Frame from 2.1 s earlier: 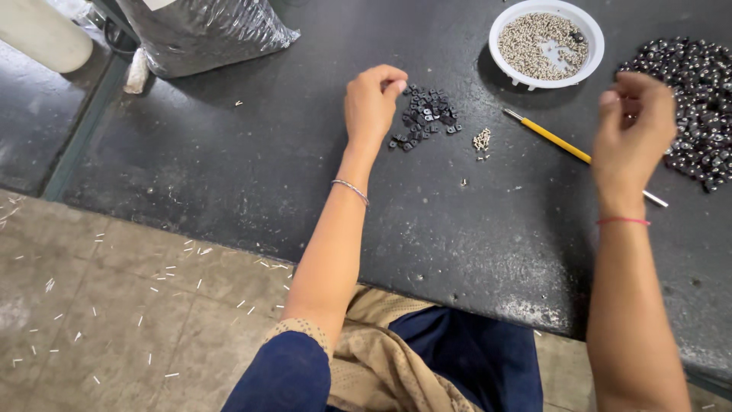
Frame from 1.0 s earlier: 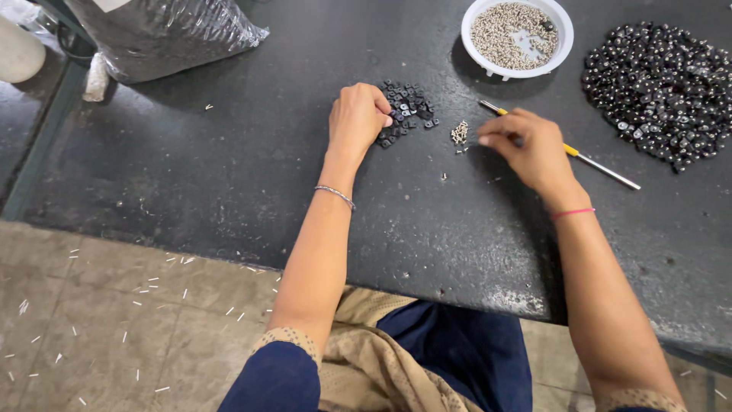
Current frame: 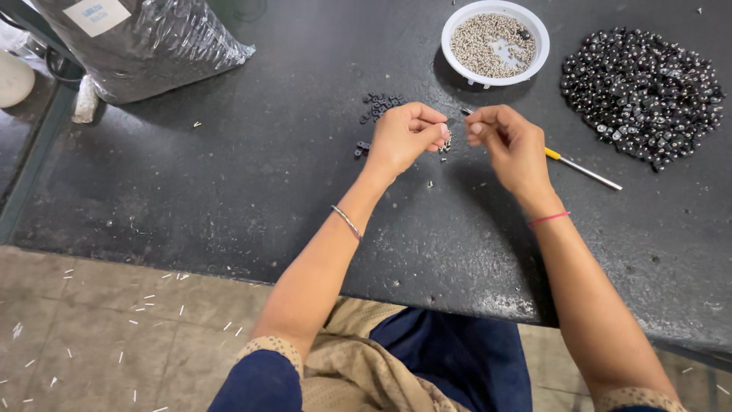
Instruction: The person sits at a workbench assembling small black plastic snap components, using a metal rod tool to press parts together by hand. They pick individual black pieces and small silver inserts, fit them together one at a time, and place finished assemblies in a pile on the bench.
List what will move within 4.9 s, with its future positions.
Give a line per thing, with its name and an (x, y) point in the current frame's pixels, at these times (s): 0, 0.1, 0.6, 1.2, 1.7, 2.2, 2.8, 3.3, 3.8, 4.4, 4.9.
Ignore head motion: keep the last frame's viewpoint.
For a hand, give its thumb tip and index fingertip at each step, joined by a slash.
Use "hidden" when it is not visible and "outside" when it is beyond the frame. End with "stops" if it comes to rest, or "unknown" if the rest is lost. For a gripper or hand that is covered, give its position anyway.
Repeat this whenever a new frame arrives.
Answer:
small black plastic snap piece: (446, 121) (447, 123) (459, 129) (466, 134) (470, 123) (437, 93) (426, 90) (424, 94) (462, 116) (470, 124) (466, 115)
left hand: (441, 126)/(442, 121) (444, 127)/(442, 123) (453, 133)/(452, 131) (460, 140)/(460, 136) (461, 127)/(460, 119) (435, 101)/(443, 90) (426, 96)/(434, 93) (429, 97)/(432, 98) (457, 124)/(456, 117) (467, 133)/(464, 128) (460, 126)/(460, 119)
right hand: (476, 125)/(473, 120) (476, 124)/(473, 119) (467, 134)/(473, 126) (469, 138)/(470, 129) (469, 135)/(472, 117) (448, 157)/(447, 151) (469, 136)/(465, 129) (471, 132)/(471, 127) (478, 124)/(484, 118) (477, 125)/(483, 120) (481, 124)/(482, 111)

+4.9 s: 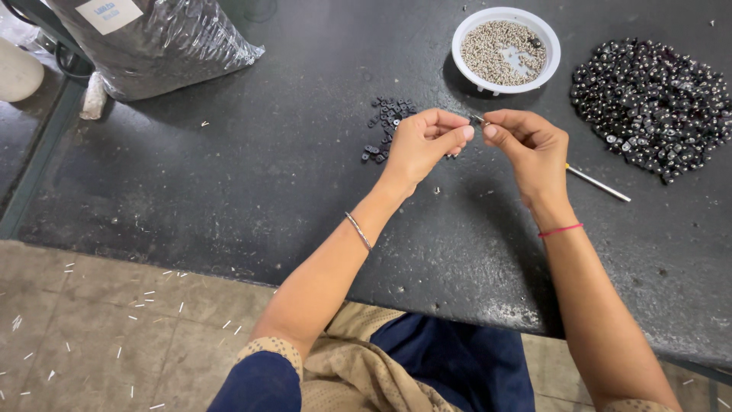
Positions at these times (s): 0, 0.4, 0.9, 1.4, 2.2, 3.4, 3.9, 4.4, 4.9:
small black plastic snap piece: (474, 121) (475, 127) (476, 131) (482, 140) hidden hidden hidden hidden hidden
small black plastic snap piece: hidden hidden hidden hidden hidden (407, 100) (442, 120) (449, 125) (460, 132)
left hand: (468, 133)/(467, 125) (471, 136)/(468, 128) (471, 138)/(470, 131) (476, 147)/(476, 141) (375, 92)/(372, 88) (402, 104)/(399, 97) (435, 122)/(436, 112) (441, 128)/(444, 118) (455, 137)/(453, 130)
right hand: (489, 131)/(491, 118) (486, 130)/(491, 126) (482, 133)/(489, 131) (485, 136)/(489, 133) (595, 112)/(602, 98) (481, 138)/(472, 125) (469, 153)/(459, 143) (475, 157)/(467, 146) (477, 140)/(482, 134)

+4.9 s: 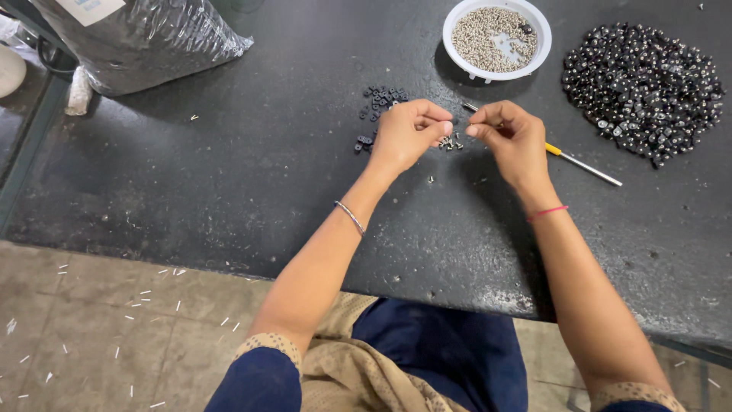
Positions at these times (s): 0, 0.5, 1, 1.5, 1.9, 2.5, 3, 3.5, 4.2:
small black plastic snap piece: (454, 121) (461, 127) (461, 132) (467, 133) (468, 116) (447, 98) (445, 97) (445, 100) (464, 117)
left hand: (449, 126)/(447, 119) (457, 131)/(454, 127) (455, 137)/(454, 133) (461, 137)/(459, 132) (458, 119)/(457, 111) (441, 102)/(454, 92) (441, 104)/(452, 99) (443, 104)/(449, 104) (459, 126)/(455, 118)
right hand: (471, 129)/(475, 123) (466, 134)/(473, 126) (465, 137)/(466, 124) (469, 134)/(470, 127) (477, 122)/(476, 108) (468, 136)/(470, 131) (476, 129)/(479, 123) (474, 129)/(478, 123) (473, 119)/(483, 116)

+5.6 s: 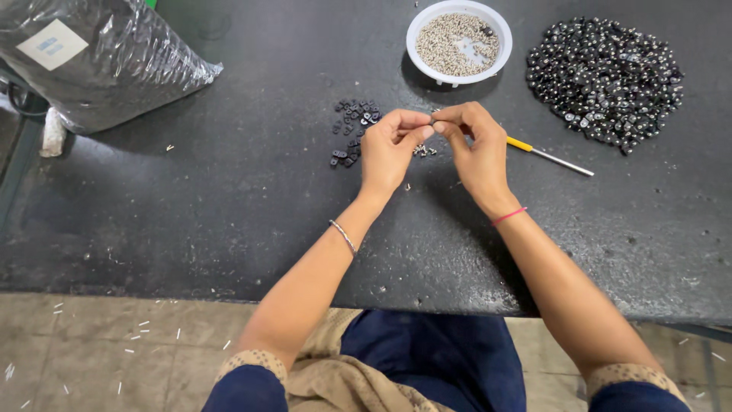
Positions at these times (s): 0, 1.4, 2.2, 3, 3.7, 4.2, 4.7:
small black plastic snap piece: hidden hidden hidden (430, 126) (436, 130) (447, 130) (444, 122)
left hand: (430, 127)/(427, 118) (313, 84)/(311, 76) (337, 125)/(334, 121) (423, 132)/(424, 124) (433, 137)/(430, 131) (443, 137)/(441, 133) (438, 131)/(438, 120)
right hand: (440, 124)/(442, 118) (603, 74)/(611, 55) (458, 129)/(455, 122) (446, 132)/(448, 126) (441, 131)/(449, 125) (455, 125)/(450, 124) (448, 122)/(447, 119)

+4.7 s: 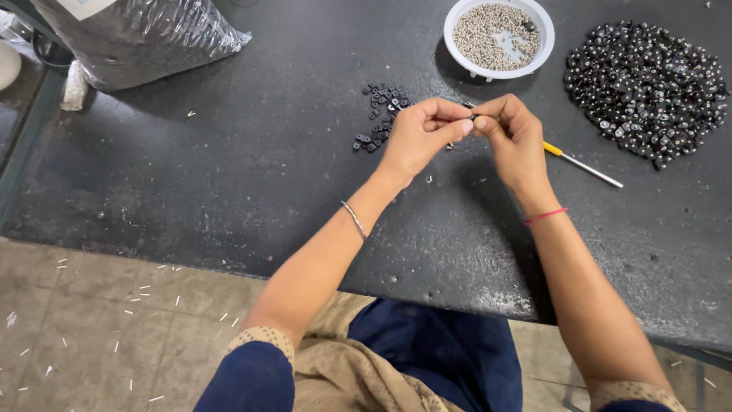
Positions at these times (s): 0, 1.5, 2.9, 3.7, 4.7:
small black plastic snap piece: (472, 117) (448, 98) (468, 112) (472, 127) (454, 109)
left hand: (466, 125)/(466, 115) (443, 106)/(449, 98) (460, 121)/(459, 113) (465, 135)/(463, 129) (453, 117)/(460, 102)
right hand: (476, 117)/(476, 114) (470, 128)/(475, 123) (475, 116)/(482, 114) (479, 126)/(479, 123) (505, 127)/(513, 122)

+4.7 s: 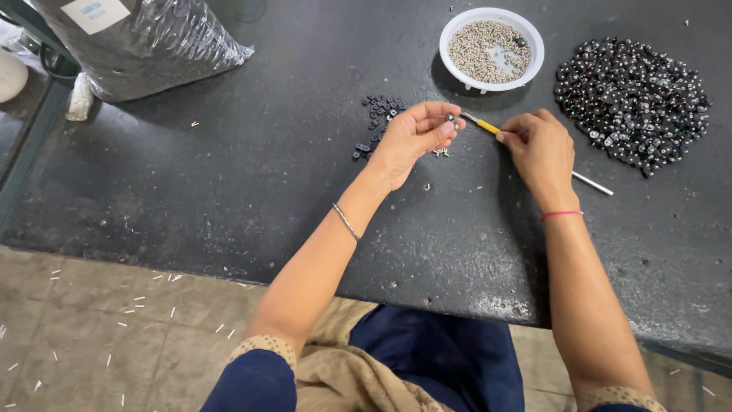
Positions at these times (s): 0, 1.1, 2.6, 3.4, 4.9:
metal rod tool with yellow handle: (536, 153) (518, 143) (512, 147) (511, 145) (506, 141)
small black plastic snap piece: (451, 119) (426, 107) (429, 119) stops
left hand: (450, 127)/(456, 112) (427, 113)/(421, 110) (427, 126)/(429, 114) (431, 128)/(432, 115) (425, 125)/(427, 112)
right hand: (500, 137)/(507, 131) (481, 127)/(483, 118) (469, 139)/(479, 133) (482, 136)/(480, 131) (478, 138)/(488, 127)

